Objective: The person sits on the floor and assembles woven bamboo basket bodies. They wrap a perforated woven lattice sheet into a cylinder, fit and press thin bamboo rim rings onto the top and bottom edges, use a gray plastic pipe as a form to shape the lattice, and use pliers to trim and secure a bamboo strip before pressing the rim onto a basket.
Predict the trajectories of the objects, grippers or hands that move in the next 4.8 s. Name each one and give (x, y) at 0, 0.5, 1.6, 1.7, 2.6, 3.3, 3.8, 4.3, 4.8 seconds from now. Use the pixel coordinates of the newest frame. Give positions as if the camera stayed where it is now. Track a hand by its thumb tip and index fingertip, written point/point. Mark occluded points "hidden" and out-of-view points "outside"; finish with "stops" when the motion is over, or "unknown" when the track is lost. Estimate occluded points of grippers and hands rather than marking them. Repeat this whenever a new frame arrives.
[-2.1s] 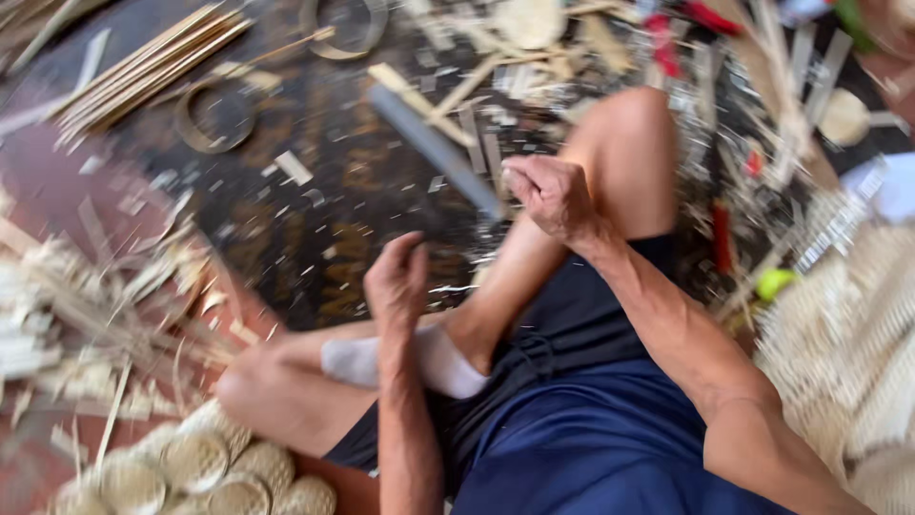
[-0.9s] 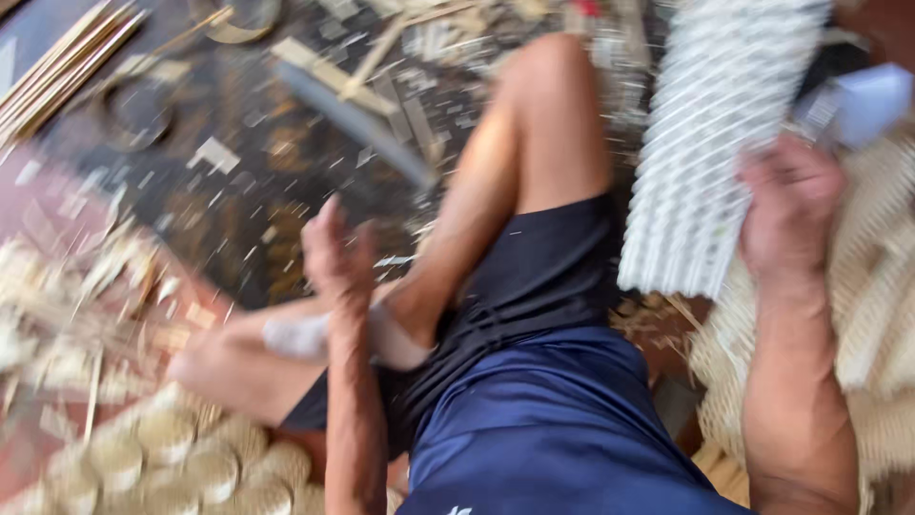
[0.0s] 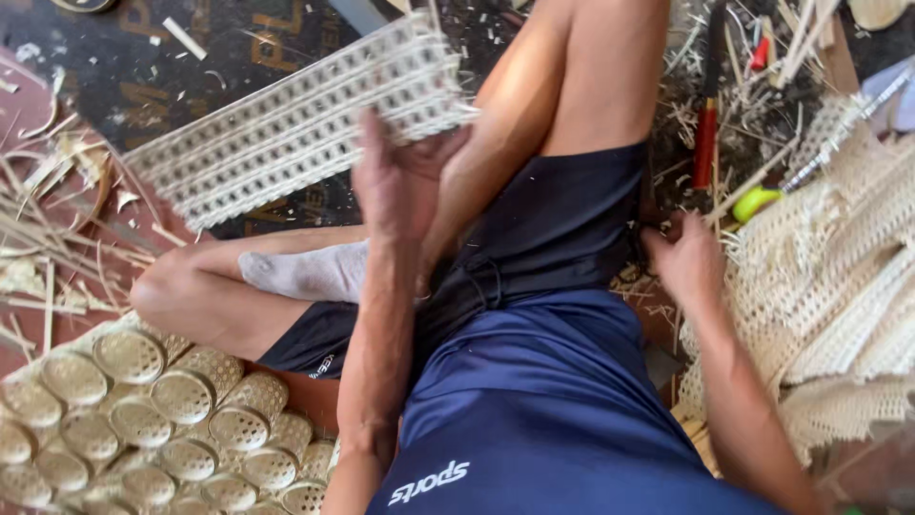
woven bamboo lattice sheet: (297, 126) (310, 98) (310, 170) (324, 182) (318, 160) (274, 238) (290, 188) (317, 150) (286, 183)
large dark scissors: (650, 222) (697, 124) (546, 108) (548, 96) (709, 101) hidden hidden (661, 235) (642, 145)
left hand: (365, 114)/(401, 89) (397, 99)/(414, 81) (408, 130)/(429, 94) (421, 143)/(452, 114) (423, 147)/(427, 112) (393, 190)/(403, 166) (353, 188)/(357, 154) (353, 157)/(375, 121) (377, 178)/(383, 133)
right hand: (654, 238)/(682, 218) (644, 205)/(652, 177) (496, 187)/(497, 178) (506, 193)/(495, 163) (678, 160)/(691, 146) (410, 95)/(417, 102) (436, 106)/(429, 99) (634, 250)/(666, 227) (559, 212)/(563, 150)

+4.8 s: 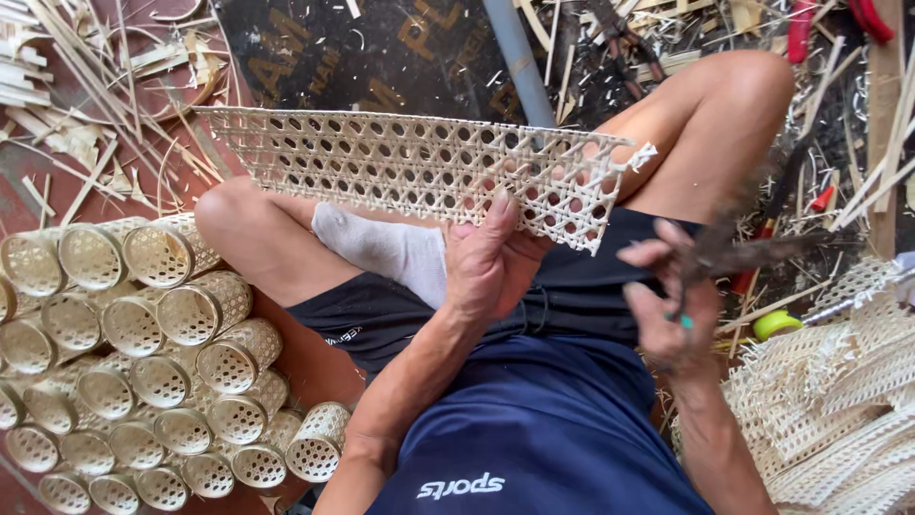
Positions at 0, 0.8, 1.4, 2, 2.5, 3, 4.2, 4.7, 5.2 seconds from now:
woven bamboo lattice sheet: (422, 172) (436, 136) (493, 251) (407, 240) (432, 242) (387, 200) (326, 151) (303, 176) (285, 167)
large dark scissors: (715, 255) (707, 289) hidden hidden hidden hidden hidden hidden hidden
left hand: (505, 198)/(525, 163) (523, 169)/(544, 157) (427, 195)/(417, 162) (338, 187)/(330, 153) (399, 264)/(391, 248) (384, 243)/(373, 228) (348, 193)/(337, 178) (354, 205)/(256, 144) (333, 197)/(244, 141)
right hand: (634, 286)/(660, 234) (692, 298)/(710, 296) (502, 255)/(478, 184) (489, 321)/(473, 298) (443, 212)/(444, 217) (425, 219)/(415, 211) (369, 172)/(361, 178) (324, 120)/(301, 109) outside

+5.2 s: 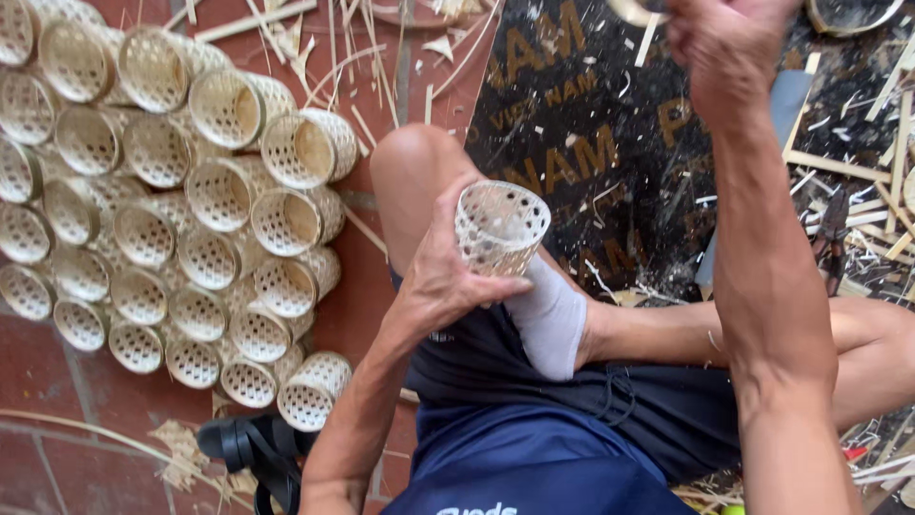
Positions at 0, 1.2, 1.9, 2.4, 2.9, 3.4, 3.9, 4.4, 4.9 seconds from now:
woven bamboo lattice sheet: (500, 229) (562, 265) (571, 187) (535, 161) (601, 229) (624, 240) (615, 258) (624, 269) (618, 275)
tan bamboo rim ring: (639, 9) (550, 258) (571, 163) (524, 130) (581, 195) (586, 213) (581, 227) (591, 235) (599, 234)
pale bamboo rim ring: hidden hidden hidden outside (844, 353) (663, 290) (642, 287) (641, 298) (641, 304)
left hand: (531, 291)/(474, 173) (575, 320)/(543, 199) (582, 188)/(542, 137) (516, 161)/(515, 151) (580, 240)/(572, 183) (581, 259)/(629, 220) (566, 257)/(617, 246) (581, 259)/(622, 244) (587, 271)/(622, 257)
right hand: outside (604, 225)/(580, 223) unknown

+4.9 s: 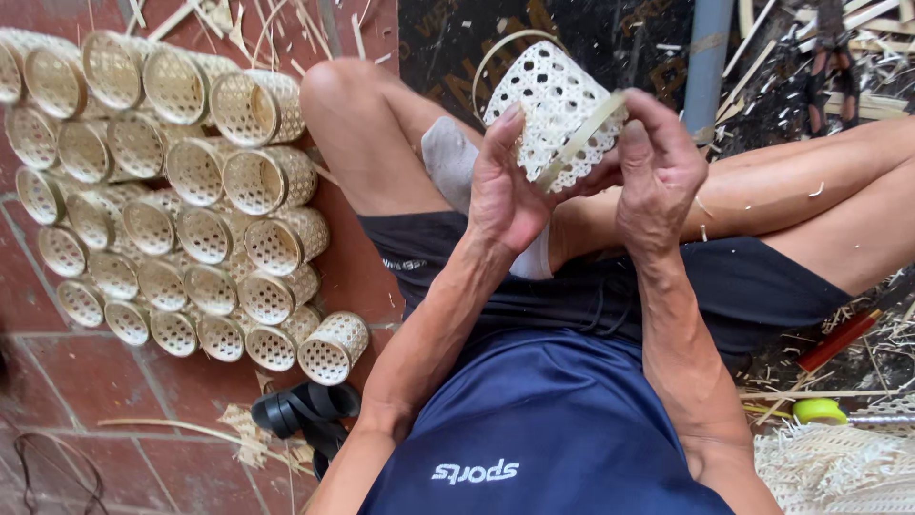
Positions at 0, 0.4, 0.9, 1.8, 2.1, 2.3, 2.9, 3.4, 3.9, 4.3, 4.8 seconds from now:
woven bamboo lattice sheet: (550, 117) (567, 128) (574, 136) (561, 175) (585, 137) (587, 71) (578, 41) (582, 42) (585, 32) (585, 19) (588, 27)
tan bamboo rim ring: (515, 74) (527, 86) (542, 99) (570, 172) (589, 134) (590, 66) (580, 45) (597, 36) (591, 18) outside (597, 19)
pale bamboo rim ring: (582, 142) (605, 157) (605, 179) (547, 182) (572, 145) (582, 85) (575, 51) (578, 49) hidden hidden hidden
left hand: (510, 118)/(554, 100) (548, 137)/(568, 117) (571, 160)/(537, 105) (558, 233)/(531, 125) (566, 197)/(552, 51) (577, 123)/outside (571, 83)/outside (570, 86)/(562, 16) (565, 81)/(562, 5) (573, 74)/outside (582, 69)/outside
right hand: (635, 129)/(624, 103) (553, 206)/(653, 110) (597, 190)/(627, 123) (616, 169)/(616, 138) (640, 99)/(629, 80) (638, 22)/(626, 13) (630, 4)/(632, 28) outside/(649, 28) outside/(649, 19) outside (640, 4)/outside

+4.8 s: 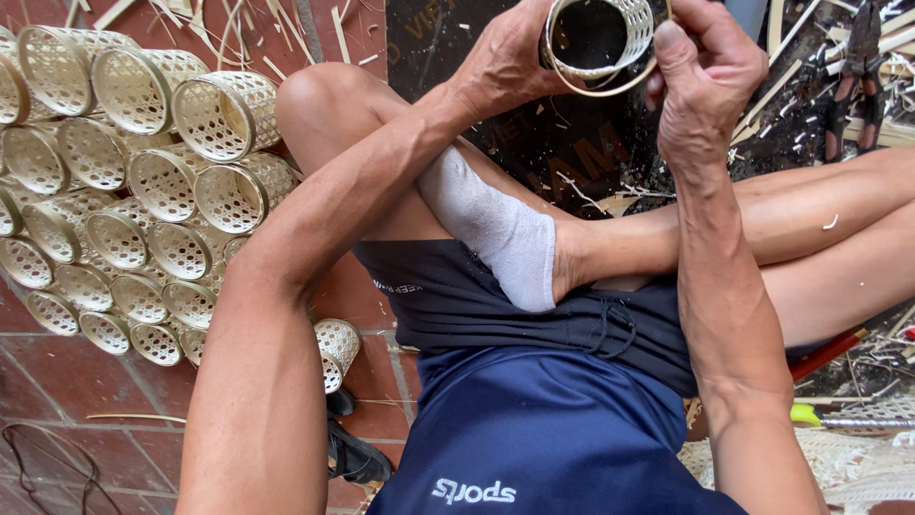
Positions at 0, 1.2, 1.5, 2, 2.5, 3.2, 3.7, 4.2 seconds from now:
woven bamboo lattice sheet: (596, 36) (605, 32) (603, 35) (600, 39) (593, 42) (561, 203) (527, 261) (501, 271)
tan bamboo rim ring: (608, 34) (605, 29) (603, 31) (601, 37) (586, 13) (563, 175) (521, 238) (495, 258)
pale bamboo rim ring: hidden (599, 44) (593, 53) (598, 50) (595, 59) (561, 242) (531, 291) (512, 304)
left hand: (586, 81)/outside (576, 90)/outside (527, 55)/outside (558, 88)/(551, 83) (568, 30)/(574, 12) (527, 263)/(540, 124) (513, 304)/(502, 212) (492, 284)/(505, 254)
right hand: (657, 23)/(660, 2) (592, 81)/outside (633, 69)/(673, 0) (639, 69)/(664, 70) (614, 96)/(661, 9) (596, 257)/(603, 125) (561, 286)/(538, 204) (557, 281)/(495, 232)

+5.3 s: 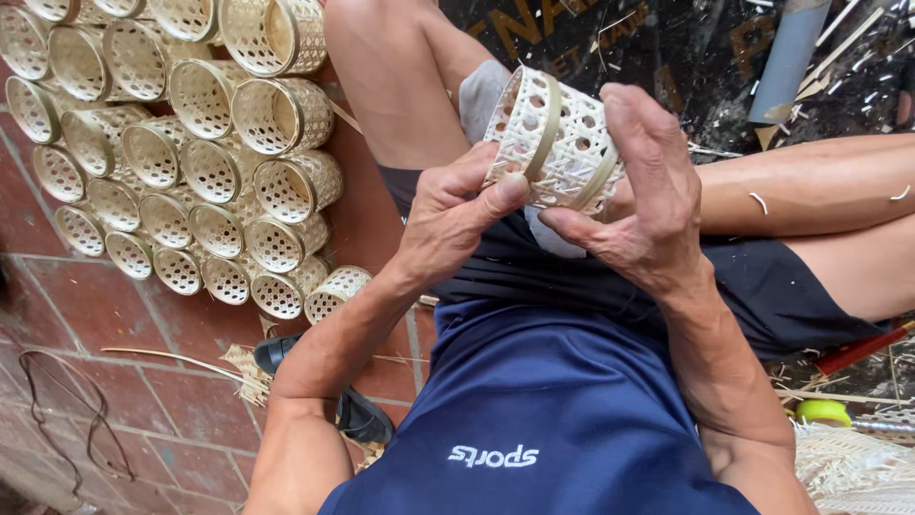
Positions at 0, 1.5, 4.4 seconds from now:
woven bamboo lattice sheet: (555, 143) (629, 184) (745, 17)
tan bamboo rim ring: (538, 127) (630, 180) (745, 13)
pale bamboo rim ring: (596, 172) (628, 197) (740, 30)
left hand: (520, 188)/(542, 169) (578, 256)/(595, 246) unknown
right hand: (544, 208)/(615, 103) (656, 254)/(650, 258) outside

